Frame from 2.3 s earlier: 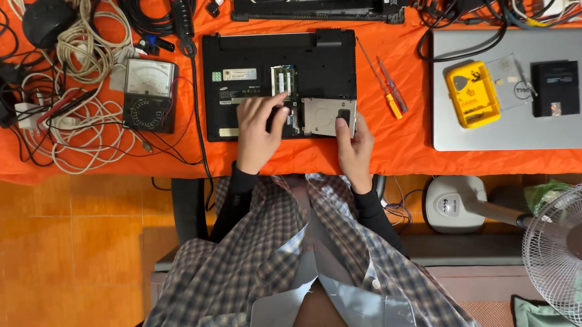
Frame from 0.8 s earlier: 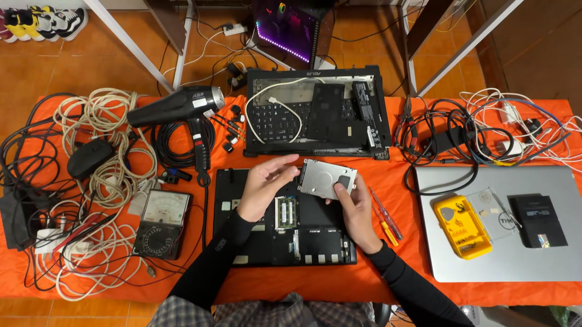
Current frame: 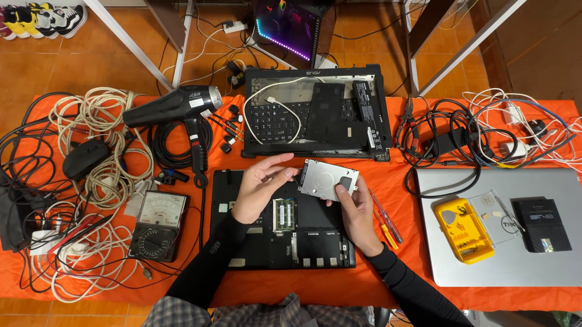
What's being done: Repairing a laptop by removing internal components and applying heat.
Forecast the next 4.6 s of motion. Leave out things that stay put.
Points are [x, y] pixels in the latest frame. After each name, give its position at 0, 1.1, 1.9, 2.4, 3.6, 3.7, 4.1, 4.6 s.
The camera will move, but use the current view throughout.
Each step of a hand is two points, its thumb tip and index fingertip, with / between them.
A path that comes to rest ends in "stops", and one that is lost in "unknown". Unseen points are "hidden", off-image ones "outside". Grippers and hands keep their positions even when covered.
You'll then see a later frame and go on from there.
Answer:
left hand: [290, 172]/[291, 156] [283, 172]/[280, 164] [283, 172]/[288, 162] [286, 174]/[295, 177] [297, 187]/[301, 177] stops

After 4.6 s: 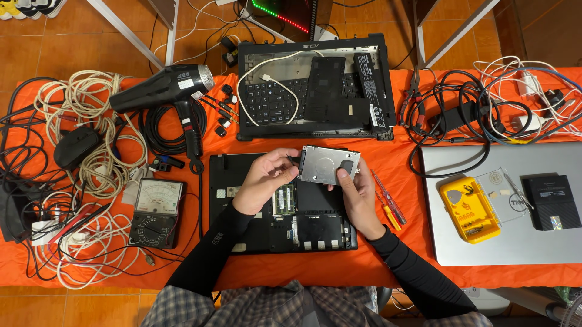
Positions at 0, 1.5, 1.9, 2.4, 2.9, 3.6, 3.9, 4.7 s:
silver hard drive in metal caddy: [329, 165] [330, 165] [330, 166] [330, 167] [330, 165] [311, 168] [275, 144] [212, 139]
left hand: [298, 170]/[300, 156] [292, 164]/[290, 137] [290, 160]/[288, 138] [288, 159]/[288, 139] [287, 159]/[287, 141] [309, 167]/[318, 162] [269, 143]/[282, 128] [194, 146]/[209, 112]
right hand: [341, 171]/[339, 161] [341, 171]/[339, 161] [342, 172]/[338, 162] [341, 172]/[339, 163] [342, 174]/[338, 163] [325, 190]/[323, 169] [314, 188]/[325, 156] [322, 175]/[329, 146]

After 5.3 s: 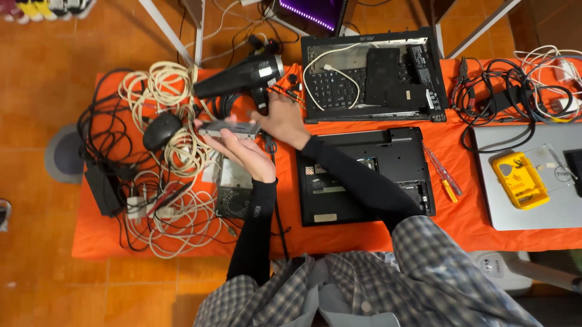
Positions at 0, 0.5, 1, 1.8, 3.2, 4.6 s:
silver hard drive in metal caddy: [228, 130] [229, 126] [255, 111] [308, 113] [302, 115] [323, 128]
black hair dryer: [247, 76] [278, 52] [387, 91] [427, 106] [410, 114] [432, 106]
left hand: [214, 130]/[203, 107] [221, 128]/[200, 110] [251, 112]/[235, 91] [307, 112]/[304, 92] [302, 110]/[291, 89] [329, 129]/[314, 93]
right hand: [249, 111]/[268, 99] [279, 89]/[294, 76] [388, 123]/[383, 119] [412, 141]/[411, 137] [400, 148]/[398, 144] [414, 141]/[411, 137]

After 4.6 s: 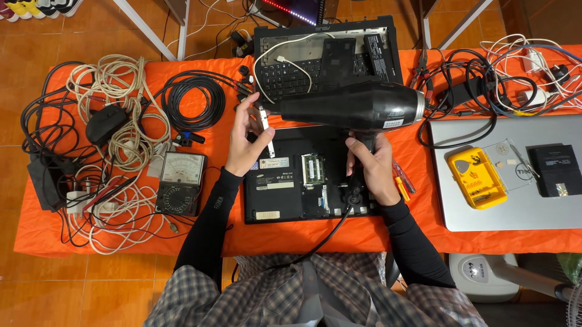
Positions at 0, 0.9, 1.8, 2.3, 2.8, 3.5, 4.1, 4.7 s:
silver hard drive in metal caddy: [266, 130] [268, 133] [270, 128] [265, 125] [257, 125] [251, 122] [253, 122] [242, 107]
left hand: [271, 131]/[256, 95] [275, 138]/[259, 97] [266, 129]/[267, 104] [256, 125]/[257, 92] [241, 117]/[254, 93] [227, 113]/[246, 92] [232, 115]/[246, 92] [225, 112]/[222, 88]

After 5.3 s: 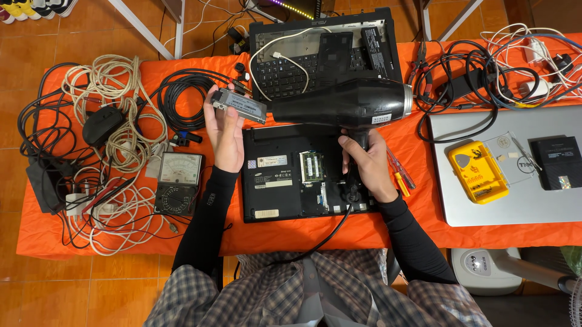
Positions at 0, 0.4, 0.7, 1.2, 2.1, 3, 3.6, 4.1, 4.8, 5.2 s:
silver hard drive in metal caddy: [240, 105] [242, 112] [245, 114] [248, 115] [252, 115] [262, 114] [257, 126] stops
left hand: [230, 111]/[215, 87] [239, 112]/[220, 88] [243, 113]/[223, 88] [246, 113]/[226, 88] [256, 116]/[230, 89] [273, 128]/[263, 115] [254, 124]/[240, 101] [244, 119]/[243, 99] stops

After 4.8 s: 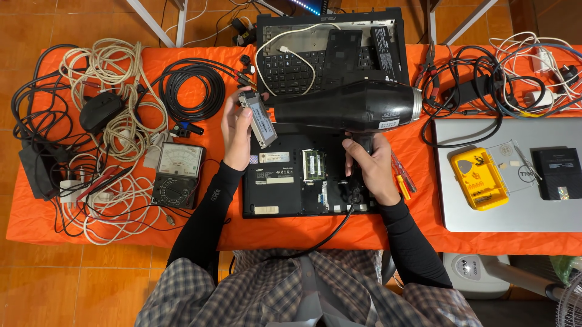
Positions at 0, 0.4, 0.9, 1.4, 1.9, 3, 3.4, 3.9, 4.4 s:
silver hard drive in metal caddy: [258, 120] [256, 118] [257, 118] [256, 118] [256, 117] [254, 114] [258, 117] [259, 117] [240, 102]
left hand: [248, 110]/[250, 90] [246, 109]/[248, 89] [246, 109]/[249, 89] [245, 108]/[247, 88] [244, 108]/[246, 87] [240, 105]/[243, 85] [244, 107]/[248, 87] [241, 107]/[253, 85] [217, 97]/[222, 78]

